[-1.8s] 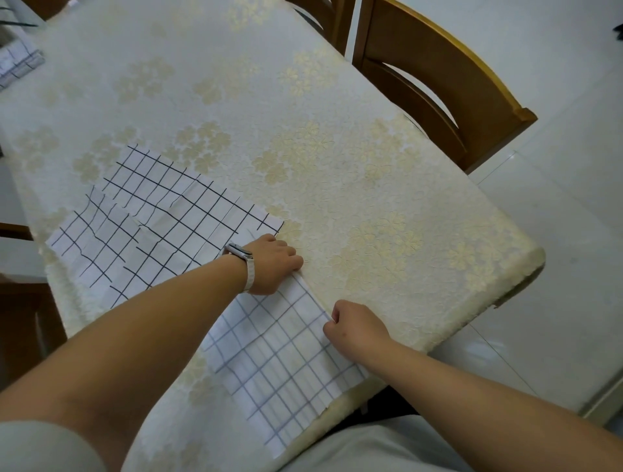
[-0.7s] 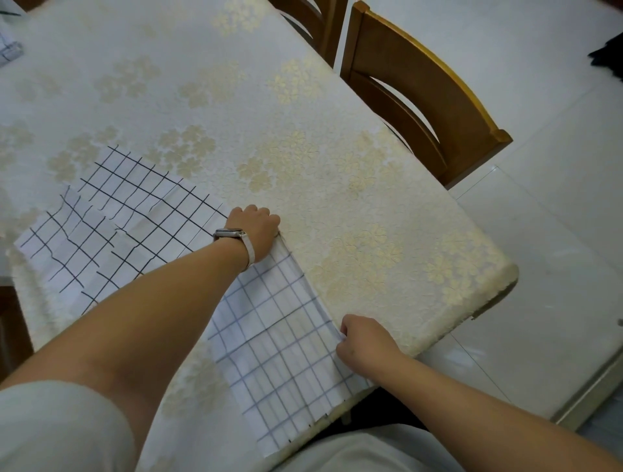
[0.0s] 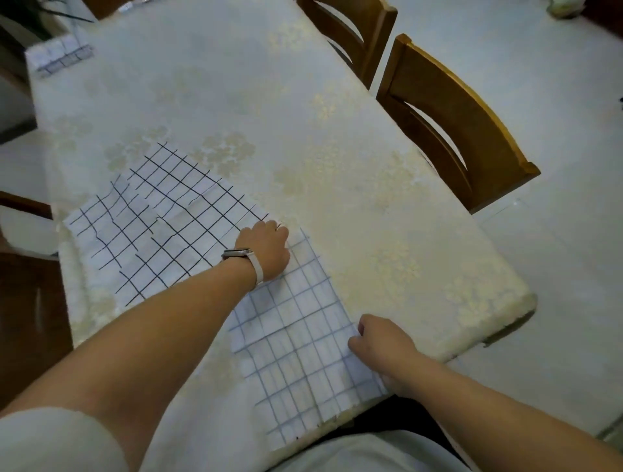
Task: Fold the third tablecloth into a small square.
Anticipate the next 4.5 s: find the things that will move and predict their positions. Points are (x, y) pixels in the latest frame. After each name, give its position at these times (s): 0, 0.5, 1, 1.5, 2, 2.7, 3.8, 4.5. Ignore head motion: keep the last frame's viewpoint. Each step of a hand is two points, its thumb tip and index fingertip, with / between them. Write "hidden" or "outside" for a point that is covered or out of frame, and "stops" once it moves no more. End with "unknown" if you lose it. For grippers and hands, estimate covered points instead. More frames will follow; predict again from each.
white grid-pattern cloth: (297, 331) (292, 328) (290, 324) (289, 322) (281, 319) (282, 344) (306, 346) (308, 346)
left hand: (286, 243)/(281, 235) (248, 266)/(237, 256) (253, 266)/(238, 254) (249, 263)/(241, 267) (225, 255)/(224, 262) (225, 332)/(227, 332) (292, 421)/(287, 407) (282, 328)/(274, 316)
right hand: (354, 336)/(362, 338) (309, 278)/(308, 264) (287, 250)/(281, 231) (281, 253)/(270, 235) (286, 231)/(287, 231) (324, 286)/(323, 281) (381, 375)/(368, 361) (323, 314)/(317, 300)

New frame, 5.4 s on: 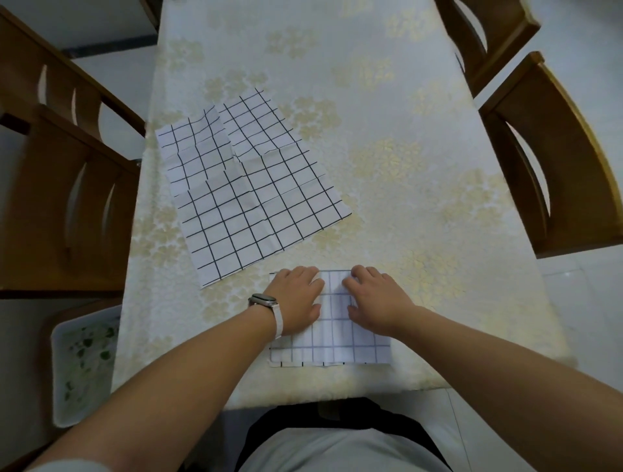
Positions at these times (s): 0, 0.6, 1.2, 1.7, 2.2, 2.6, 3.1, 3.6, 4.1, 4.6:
white grid-pattern cloth: (331, 317) (337, 327) (324, 326) (330, 308) (320, 317) (315, 313) (316, 317) (318, 323) (314, 319) (331, 322)
left hand: (321, 302)/(320, 281) (382, 294)/(395, 289) (370, 289)/(377, 287) (338, 248)/(349, 253) (297, 284)/(300, 283) (269, 307)/(279, 301) (276, 309)/(285, 301) (319, 291)/(326, 281) (319, 284)/(322, 275) (304, 285)/(300, 286)
right hand: (349, 305)/(348, 284) (391, 353)/(397, 350) (376, 326)/(385, 322) (385, 300)/(390, 303) (353, 355)/(357, 346) (338, 374)/(336, 361) (331, 364)/(333, 361) (346, 329)/(355, 319) (349, 320)/(354, 326) (369, 314)/(369, 322)

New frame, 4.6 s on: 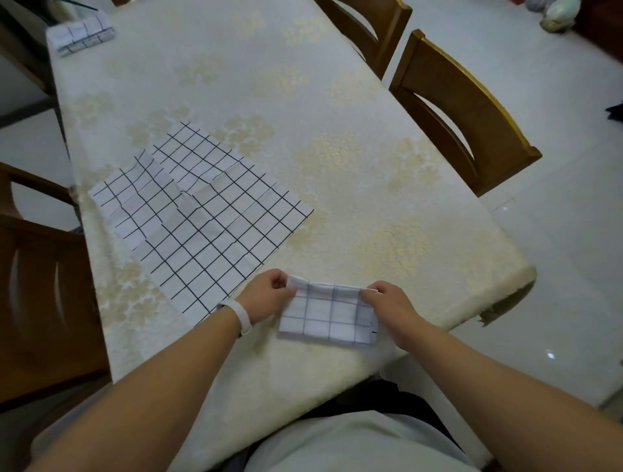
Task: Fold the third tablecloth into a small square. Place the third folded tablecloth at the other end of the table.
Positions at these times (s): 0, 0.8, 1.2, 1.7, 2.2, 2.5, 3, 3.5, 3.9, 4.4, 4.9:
white grid-pattern cloth: (330, 312) (350, 317) (432, 310) outside outside outside outside outside outside outside outside
left hand: (294, 289)/(291, 291) (311, 304)/(310, 297) (391, 301)/(388, 287) (603, 300)/(591, 285) outside outside outside outside outside outside outside
right hand: (361, 293)/(363, 299) (383, 317)/(376, 305) (473, 306)/(465, 295) outside outside outside outside outside outside outside outside

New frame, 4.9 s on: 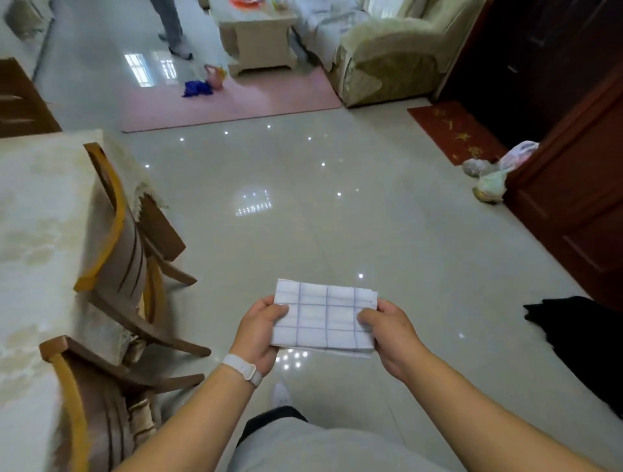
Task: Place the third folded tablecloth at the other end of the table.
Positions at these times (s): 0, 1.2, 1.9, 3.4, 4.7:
white grid-pattern cloth: (324, 316) (246, 159) (239, 112) (124, 45) (17, 6)
left hand: (286, 309)/(288, 299) (216, 163)/(214, 161) (213, 115)/(211, 113) (104, 49)/(102, 53) outside
right hand: (360, 320)/(350, 309) (270, 148)/(270, 152) (260, 105)/(257, 103) (139, 39)/(134, 33) outside/(27, 0)

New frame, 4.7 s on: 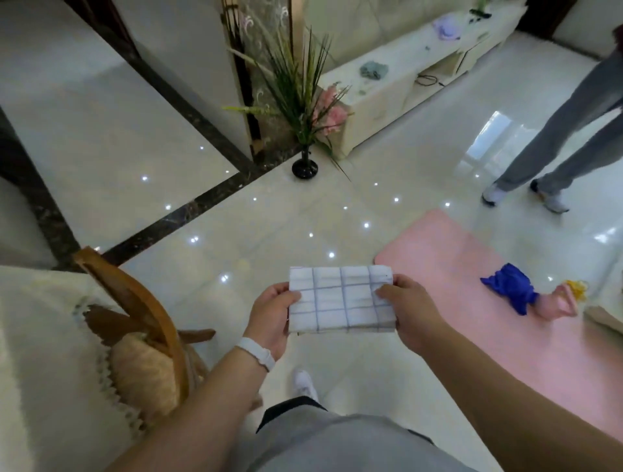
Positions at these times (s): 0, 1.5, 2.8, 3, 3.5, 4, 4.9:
white grid-pattern cloth: (342, 299) (227, 166) (12, 224) outside outside outside outside
left hand: (299, 296)/(298, 288) (202, 165)/(199, 160) outside outside outside outside outside
right hand: (376, 296)/(373, 287) (241, 134)/(235, 132) outside outside outside outside outside

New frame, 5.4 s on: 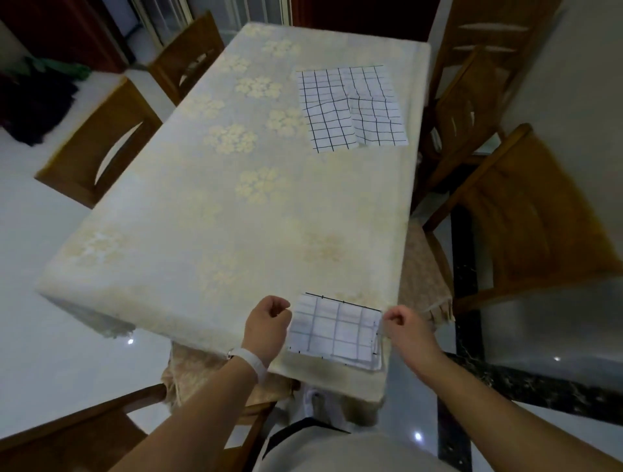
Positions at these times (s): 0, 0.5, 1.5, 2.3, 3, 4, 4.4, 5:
left hand: (285, 312)/(288, 309) (309, 378)/(306, 358) outside outside outside outside outside outside
right hand: (384, 325)/(382, 325) (369, 360)/(363, 338) outside outside outside outside outside outside

